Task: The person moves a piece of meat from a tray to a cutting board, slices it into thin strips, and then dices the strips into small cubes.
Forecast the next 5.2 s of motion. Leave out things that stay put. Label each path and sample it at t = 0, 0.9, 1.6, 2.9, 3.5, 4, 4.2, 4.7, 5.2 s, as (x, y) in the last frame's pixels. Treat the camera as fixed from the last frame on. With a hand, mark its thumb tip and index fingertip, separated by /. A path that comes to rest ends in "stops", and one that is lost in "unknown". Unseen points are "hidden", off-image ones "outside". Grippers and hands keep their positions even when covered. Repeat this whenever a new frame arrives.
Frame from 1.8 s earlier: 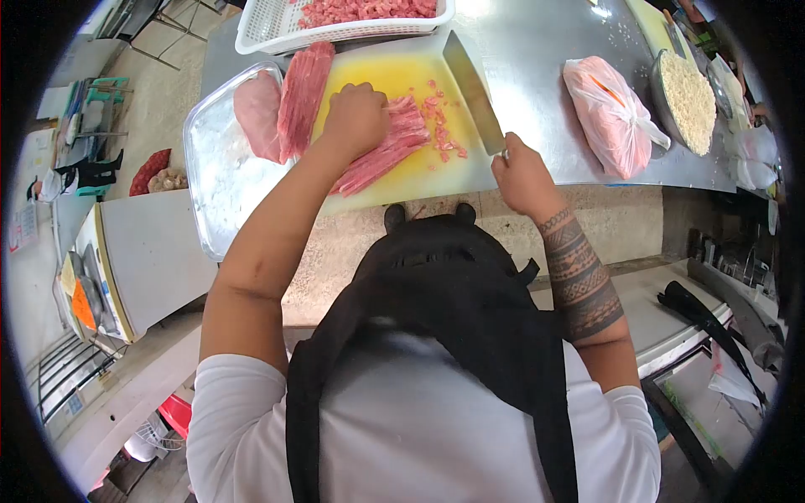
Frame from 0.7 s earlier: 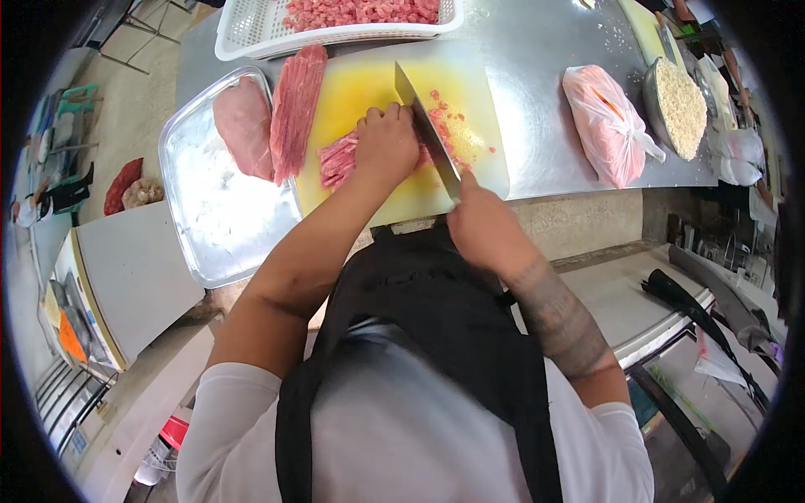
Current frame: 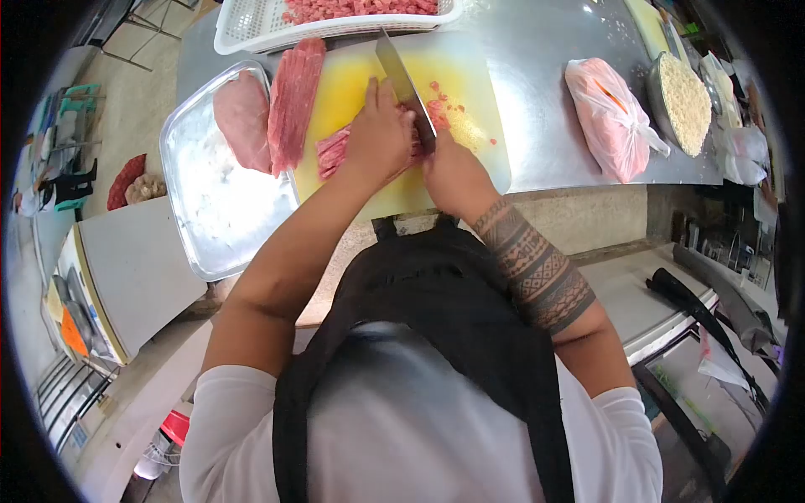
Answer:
large kitchen knife: (407, 96) (453, 107) (447, 111) (422, 94) (409, 93) (401, 95) (414, 105) (389, 97) (385, 98)
bundle of raw meat strips: (367, 145) (380, 132) (386, 136) (372, 133) (371, 136) (371, 139) stops
left hand: (417, 121)/(390, 87) (414, 147)/(385, 94) (381, 90)/(375, 88) (388, 106)/(385, 96) (385, 112)/(382, 101) (382, 106)/(378, 99) (381, 116)/(379, 102) stops
right hand: (432, 160)/(440, 148) (483, 168)/(491, 156) (480, 172)/(489, 163) (465, 157)/(469, 143) (453, 156)/(459, 140) (441, 150)/(446, 136) (461, 170)/(465, 155) (438, 153)/(441, 141) (433, 158)/(436, 144)

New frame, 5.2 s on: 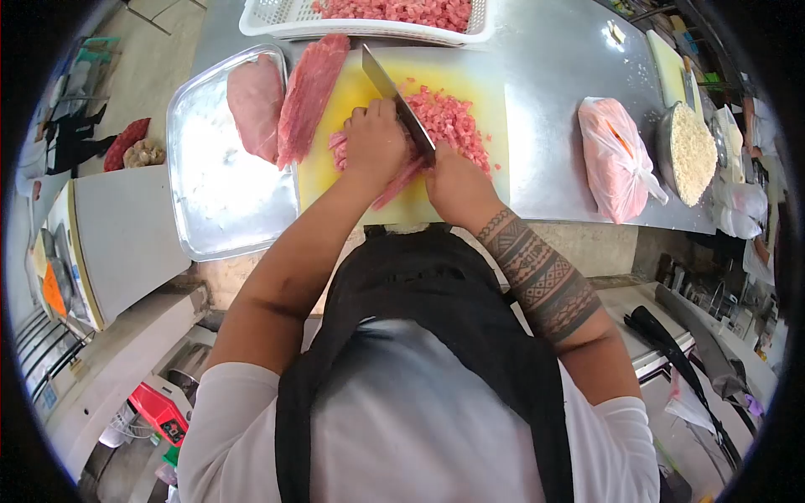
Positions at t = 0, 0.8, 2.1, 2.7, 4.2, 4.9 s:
large kitchen knife: (401, 108) (396, 114) (437, 133) (436, 137) (406, 106) (411, 113)
bundle of raw meat strips: (376, 151) (374, 153) (380, 143) (404, 155) (395, 141) (392, 146)
left hand: (392, 123)/(390, 110) (384, 127)/(381, 114) (404, 163)/(372, 102) (421, 189)/(392, 117) (396, 120)/(392, 108) (383, 122)/(381, 107)
right hand: (438, 175)/(443, 161) (437, 179)/(441, 167) (469, 197)/(475, 187) (464, 197)/(470, 184) (445, 171)/(449, 157) (447, 174)/(453, 161)

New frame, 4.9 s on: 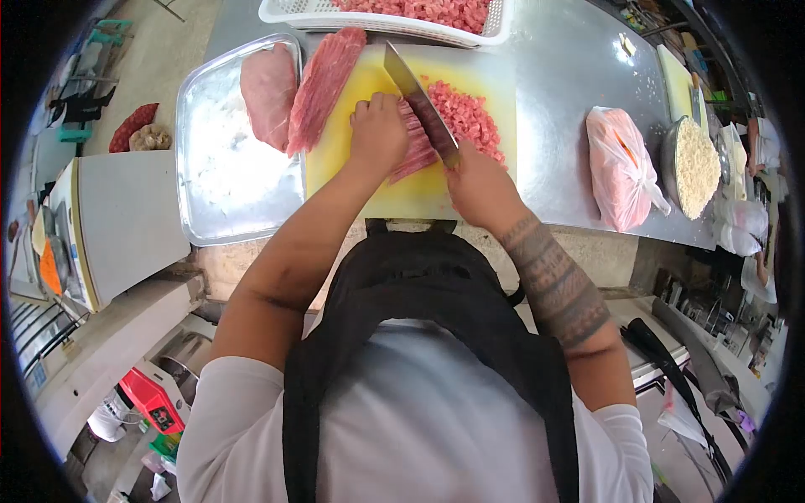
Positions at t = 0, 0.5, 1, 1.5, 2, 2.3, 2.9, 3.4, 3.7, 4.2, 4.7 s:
large kitchen knife: (424, 109) (408, 105) (405, 112) (423, 130) (406, 114) (423, 150) (410, 144) (397, 123) (392, 131) (400, 156) (386, 135)
bundle of raw meat strips: (402, 141) (400, 142) (398, 143) (398, 144) (397, 146) (397, 148) (393, 148) (388, 151) stops
left hand: (396, 116)/(394, 102) (396, 118)/(393, 105) (394, 121)/(390, 107) (388, 124)/(387, 110) (385, 120)/(385, 111) (382, 125)/(384, 109) (379, 127)/(381, 113) (375, 126)/(374, 114) (386, 130)/(378, 113) (374, 129)/(372, 119) (369, 130)/(368, 117)
right hand: (457, 171)/(463, 159) (445, 171)/(448, 156) (437, 179)/(442, 164) (458, 208)/(467, 189) (442, 180)/(450, 168) (464, 220)/(467, 204) (456, 217)/(457, 202) (438, 183)/(440, 167) (430, 207)/(433, 185) (437, 228)/(443, 208) (424, 207)/(430, 190)

